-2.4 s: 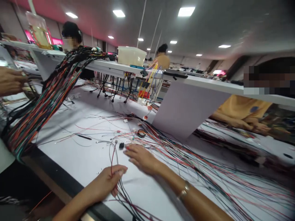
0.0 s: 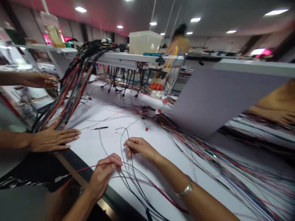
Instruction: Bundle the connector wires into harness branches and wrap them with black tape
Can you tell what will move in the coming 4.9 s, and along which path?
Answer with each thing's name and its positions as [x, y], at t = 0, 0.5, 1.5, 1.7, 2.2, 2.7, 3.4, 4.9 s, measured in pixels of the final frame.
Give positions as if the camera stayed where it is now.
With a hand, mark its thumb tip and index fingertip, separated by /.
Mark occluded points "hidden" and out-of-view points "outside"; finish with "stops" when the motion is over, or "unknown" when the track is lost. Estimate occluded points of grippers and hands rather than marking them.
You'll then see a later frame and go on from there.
red and black harness wire branch: [129, 172] [136, 174] [141, 179] [143, 176] [149, 172] [163, 181] [149, 185] [125, 156]
left hand: [117, 162]/[122, 165] [119, 158]/[121, 158] [117, 148]/[119, 145] [115, 150]/[120, 143] [114, 148]/[118, 143] [167, 174]/[169, 181] [153, 188]/[155, 196] [131, 158]/[130, 170]
right hand: [125, 141]/[124, 146] [130, 164]/[129, 164] [172, 171]/[172, 178] [173, 172]/[173, 171] [180, 168]/[182, 181] [179, 171]/[177, 180] [170, 187]/[169, 195] [121, 134]/[118, 140]

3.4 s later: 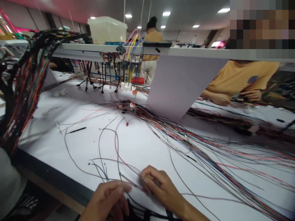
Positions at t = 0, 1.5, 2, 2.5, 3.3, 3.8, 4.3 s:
red and black harness wire branch: [127, 178] [96, 155] [81, 148] [71, 149] [102, 130] [109, 135] [106, 135]
left hand: [125, 181]/[131, 188] [107, 156]/[107, 169] [81, 127]/[89, 128] [75, 127]/[82, 131] [106, 127]/[110, 125] [122, 82]/[121, 84] unknown
right hand: [143, 176]/[144, 183] [90, 134]/[90, 141] [86, 147]/[87, 156] [96, 142]/[97, 148] unknown

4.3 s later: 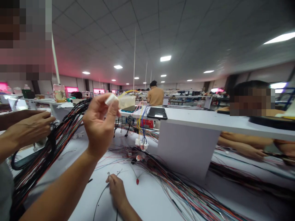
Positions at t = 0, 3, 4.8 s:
red and black harness wire branch: [114, 196] outside outside
white connector with yellow wire: [111, 100] outside hidden
left hand: [118, 102]/[116, 96] outside [49, 113]/[45, 121]
right hand: [109, 175]/[106, 183] [120, 198]/[123, 201] [112, 157]/[110, 160]

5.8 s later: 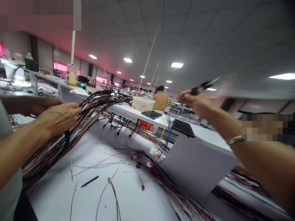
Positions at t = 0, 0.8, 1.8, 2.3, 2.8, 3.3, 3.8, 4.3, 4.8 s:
red and black harness wire branch: [114, 200] [114, 200] [124, 220] outside outside outside outside outside outside
white connector with yellow wire: hidden outside [109, 183] [111, 181] [110, 181] [109, 183] stops
left hand: [74, 104]/[78, 108] outside [111, 178]/[111, 180] [111, 178]/[112, 179] [109, 179]/[113, 174] [111, 177]/[111, 182] [112, 178]/[111, 182] [110, 178]/[111, 176] [109, 178]/[110, 179]
right hand: [181, 92]/[178, 93] [145, 181]/[136, 173] [112, 185]/[115, 189] [115, 183]/[113, 187] [114, 182]/[117, 190] [112, 183]/[113, 191] [112, 183]/[112, 191] [115, 182]/[111, 186] [115, 187]/[110, 191]

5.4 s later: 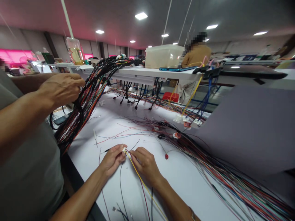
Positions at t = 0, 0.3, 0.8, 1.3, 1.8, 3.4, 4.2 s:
red and black harness wire branch: [146, 189] [145, 190] [144, 188] [138, 181] [135, 177] [139, 187] [142, 177]
white connector with yellow wire: [125, 151] [125, 152] [126, 153] [126, 154] [122, 153] [126, 125] [132, 124]
left hand: [124, 146]/[126, 147] [126, 147]/[128, 149] [127, 148]/[128, 150] [127, 148]/[128, 151] [124, 146]/[125, 150] [130, 135]/[134, 137] [135, 136]/[139, 141]
right hand: [132, 154]/[128, 156] [130, 156]/[128, 161] [130, 155]/[127, 161] [129, 157]/[128, 166] [127, 159]/[125, 164] [183, 132]/[180, 137] [182, 142]/[184, 143]

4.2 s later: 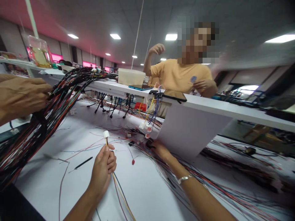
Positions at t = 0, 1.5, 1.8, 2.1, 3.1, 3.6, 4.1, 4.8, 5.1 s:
red and black harness wire branch: [116, 184] [121, 194] [121, 195] [121, 194] [120, 194] [122, 195] [120, 202] [126, 220] outside
white connector with yellow wire: [106, 134] [121, 140] [121, 141] [124, 141] [124, 140] [127, 141] [131, 145] [136, 146] [116, 148]
black tape roll: [150, 143] [131, 158] [131, 158] [132, 159] [134, 160] [137, 161] [135, 160] [134, 181] [137, 172]
left hand: [110, 145]/[114, 149] [130, 158]/[127, 152] [129, 159]/[127, 157] [130, 159]/[126, 160] [129, 156]/[126, 155] [125, 154]/[127, 163] [126, 158]/[128, 169] [137, 167]/[139, 175] [114, 161]/[120, 162]
right hand: [149, 145]/[150, 146] [130, 164]/[127, 162] [131, 165]/[127, 162] [131, 165]/[127, 163] [134, 164]/[130, 163] [139, 162]/[133, 162] [131, 160]/[131, 167] [129, 196]/[131, 186] [139, 176]/[134, 164]

